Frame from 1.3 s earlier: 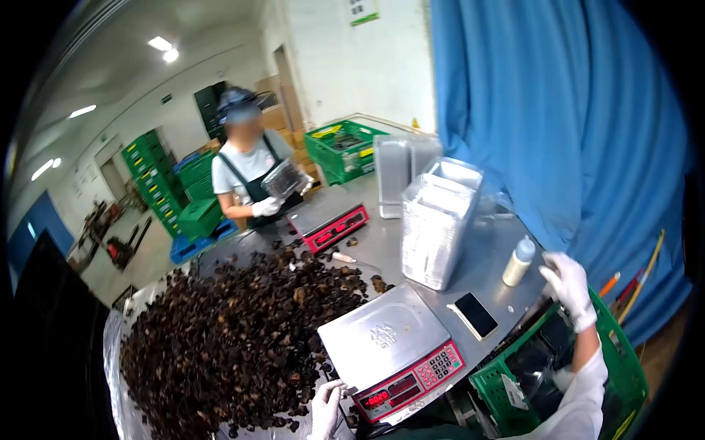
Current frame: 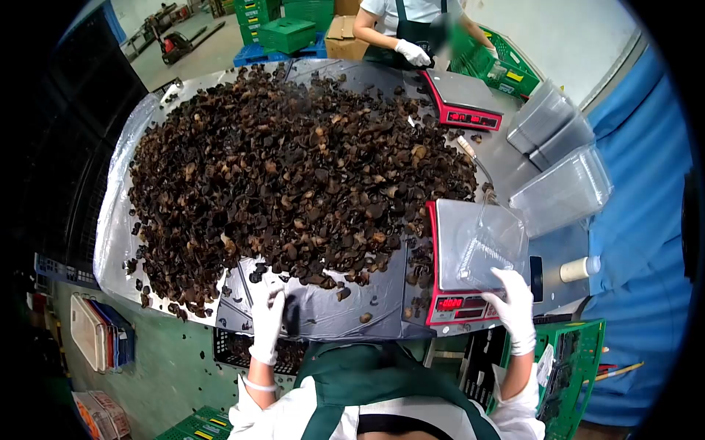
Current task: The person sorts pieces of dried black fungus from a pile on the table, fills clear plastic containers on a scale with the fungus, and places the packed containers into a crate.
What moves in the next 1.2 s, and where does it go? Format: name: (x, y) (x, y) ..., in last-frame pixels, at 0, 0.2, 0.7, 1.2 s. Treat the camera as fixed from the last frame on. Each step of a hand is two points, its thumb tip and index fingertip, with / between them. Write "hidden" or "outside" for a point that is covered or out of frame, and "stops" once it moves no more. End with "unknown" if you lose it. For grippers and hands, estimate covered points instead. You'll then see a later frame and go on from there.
handful of dried black fungus: hidden (345, 271) (329, 288) (352, 286)
left hand: (284, 296)/(285, 290) (310, 286)/(306, 275) (313, 310)/(311, 305) (337, 315)/(328, 285)
right hand: (481, 297)/(491, 272) (388, 285)/(389, 260) (356, 307)/(345, 296) (376, 306)/(379, 282)

